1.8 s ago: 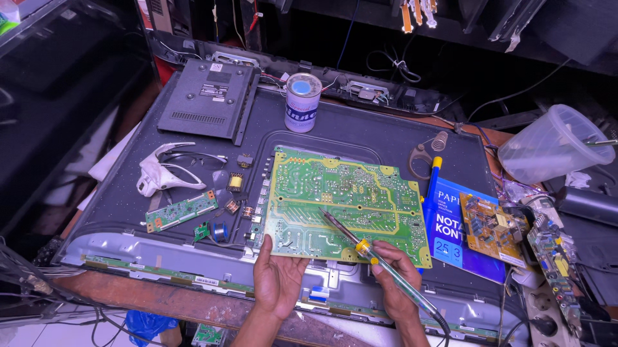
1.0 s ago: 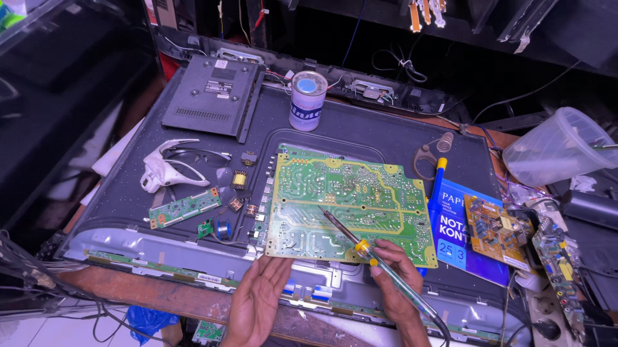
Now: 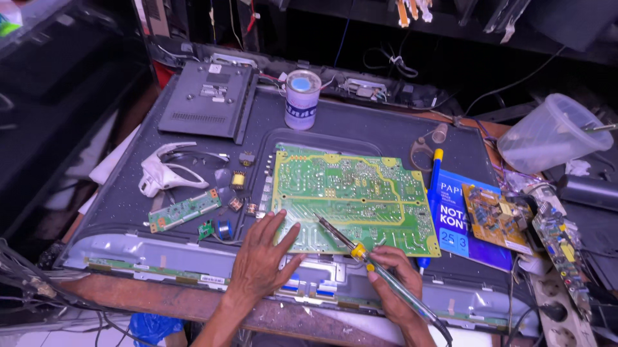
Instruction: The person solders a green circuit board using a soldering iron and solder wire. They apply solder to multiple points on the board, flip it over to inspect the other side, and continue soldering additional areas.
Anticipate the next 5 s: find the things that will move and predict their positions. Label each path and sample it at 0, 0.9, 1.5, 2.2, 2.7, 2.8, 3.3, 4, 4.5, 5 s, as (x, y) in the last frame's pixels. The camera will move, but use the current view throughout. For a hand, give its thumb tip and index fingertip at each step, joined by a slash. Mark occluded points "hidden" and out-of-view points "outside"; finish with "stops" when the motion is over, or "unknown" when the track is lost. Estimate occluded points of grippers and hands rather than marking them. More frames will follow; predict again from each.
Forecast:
soldering iron with yellow collar: (370, 261) (360, 229) (367, 224) (367, 220) (366, 221) (366, 220) (366, 222) (366, 226) (364, 231) (346, 246)
blue solder wire spool: (224, 229) (224, 229) (224, 229) (224, 229) (224, 229) (224, 229) (224, 229) (224, 229) (228, 225) (314, 266)
left hand: (304, 256)/(297, 224) (278, 248)/(296, 223) (287, 235)/(279, 221) (292, 223)/(290, 212) (302, 217)/(270, 205) (303, 216)/(269, 205) (301, 219)/(269, 202) (246, 244)/(240, 220) (238, 239)/(238, 225) (325, 278)/(298, 235)
right hand: (372, 273)/(372, 256) (353, 243)/(360, 233) (349, 248)/(361, 227) (348, 248)/(362, 224) (347, 247)/(362, 223) (348, 248)/(361, 223) (351, 243)/(361, 223) (360, 240)/(361, 227) (358, 244)/(359, 235) (334, 267)/(336, 251)

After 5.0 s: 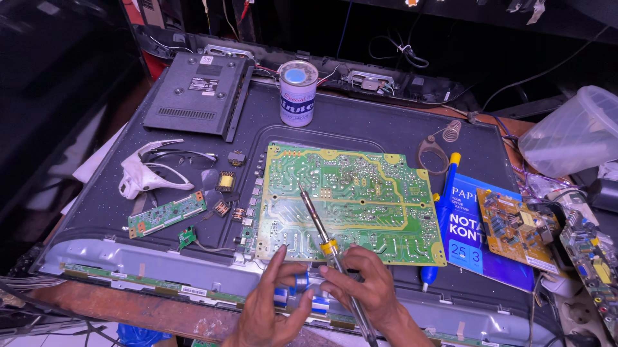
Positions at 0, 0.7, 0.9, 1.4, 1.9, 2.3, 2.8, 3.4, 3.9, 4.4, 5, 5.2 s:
soldering iron with yellow collar: (337, 262) (347, 263) (358, 260) (358, 275) (357, 275) (356, 275) (356, 274) (356, 275) (366, 268) (371, 267) (362, 264) (362, 264)
blue solder wire spool: (300, 283) (272, 277) (264, 275) (246, 271) hidden hidden hidden hidden hidden hidden hidden (269, 228)
left hand: (311, 299)/(280, 250) (291, 284)/(294, 271) (264, 258)/(263, 242) (265, 254)/(266, 237) (265, 254)/(268, 238) (265, 252)/(268, 237) (263, 252)/(269, 235) (264, 252)/(272, 236) (264, 247)/(272, 231) (275, 237)/(284, 224) (279, 229)/(288, 217) (280, 230)/(289, 216)
right hand: (323, 286)/(324, 269) (339, 276)/(341, 263) (354, 271)/(359, 257) (358, 279)/(358, 272) (356, 281)/(357, 272) (357, 280)/(356, 271) (358, 279)/(356, 270) (357, 281)/(355, 271) (369, 272)/(369, 265) (373, 271)/(374, 265) (362, 269)/(363, 261) (361, 268)/(363, 261)

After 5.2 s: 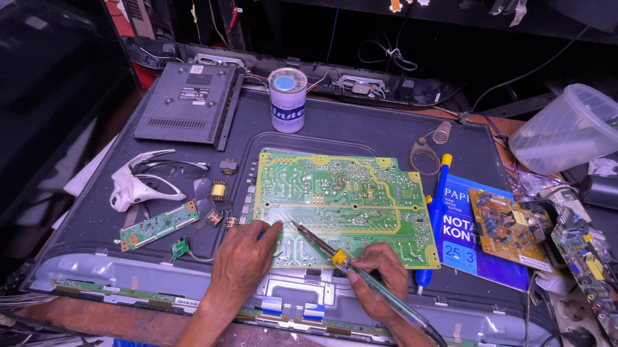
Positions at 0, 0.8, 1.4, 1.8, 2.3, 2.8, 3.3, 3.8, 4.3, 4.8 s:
soldering iron with yellow collar: (352, 268) (352, 269) (374, 265) (391, 279) (388, 278) stops
left hand: (271, 237)/(279, 222) (270, 239)/(281, 224) (269, 239)/(276, 227) (294, 246)/(300, 236) (298, 246)/(302, 234) (298, 246)/(302, 232) (295, 245)/(301, 232) (298, 245)/(302, 232) (292, 246)/(303, 233) (291, 245)/(302, 233)
right hand: (352, 272)/(354, 265) (351, 274)/(353, 265) (377, 268)/(378, 264) (400, 283)/(393, 280) (396, 278)/(388, 278) stops

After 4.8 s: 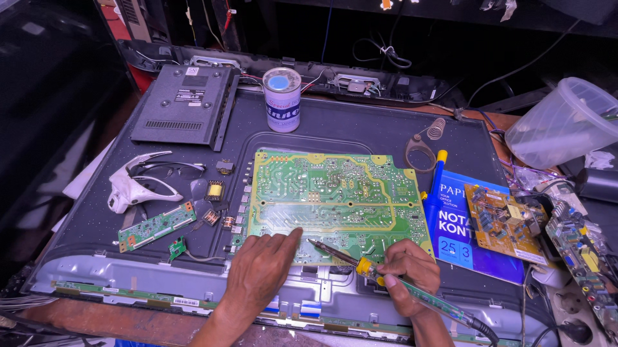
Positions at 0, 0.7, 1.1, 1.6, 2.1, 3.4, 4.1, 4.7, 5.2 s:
soldering iron with yellow collar: (379, 275) (367, 274) (367, 274) (367, 274) (367, 274) (354, 275) stops
left hand: (287, 243)/(297, 230) (285, 243)/(289, 229) (286, 243)/(290, 229) (285, 242)/(290, 227) (288, 241)/(293, 228) (272, 249)/(283, 227) (273, 248)/(284, 227) (270, 245)/(281, 224) (243, 236)/(244, 216)
right hand: (388, 274)/(381, 274) (376, 273)/(370, 273) (376, 273)/(370, 273) (377, 273)/(371, 273) (378, 273)/(370, 273) (360, 277)/(356, 274) stops

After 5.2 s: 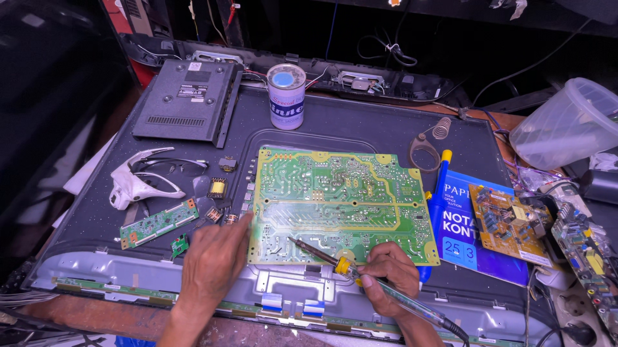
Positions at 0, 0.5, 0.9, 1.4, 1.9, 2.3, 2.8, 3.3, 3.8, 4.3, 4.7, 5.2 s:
soldering iron with yellow collar: (358, 275) (358, 275) (361, 271) (370, 261) (374, 265) (370, 266) (368, 267) (359, 266) (357, 265) (366, 259) (361, 256) (361, 256)
left hand: (247, 234)/(249, 214) (269, 244)/(287, 226) (235, 221)/(240, 205) (266, 235)/(245, 242) (268, 235)/(257, 225) (267, 235)/(265, 222) stops
right hand: (364, 275)/(361, 272) (365, 276)/(362, 273) (368, 271)/(365, 270) (381, 257)/(377, 260) (385, 262)/(378, 263) (380, 263)/(374, 264) (378, 263)/(374, 264) (368, 265)/(362, 261) (365, 266)/(359, 260) (375, 258)/(370, 256) (369, 255)/(366, 253) (368, 255)/(366, 253)

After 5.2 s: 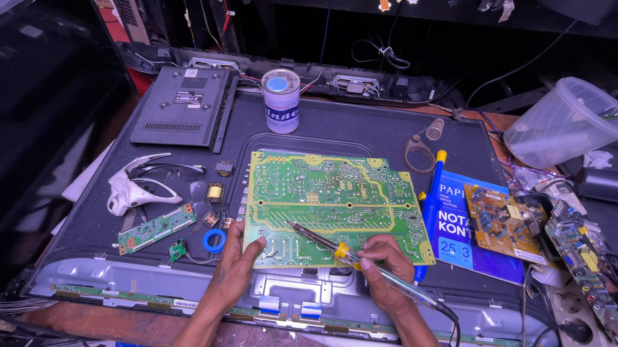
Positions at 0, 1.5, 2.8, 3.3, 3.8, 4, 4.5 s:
soldering iron with yellow collar: (355, 259) (399, 239) (389, 243) stops
left hand: (260, 240)/(258, 229) (258, 302)/(260, 297) (274, 312)/(274, 310) unknown
right hand: (363, 259)/(360, 257) (387, 250)/(407, 235) (382, 257)/(398, 237) stops

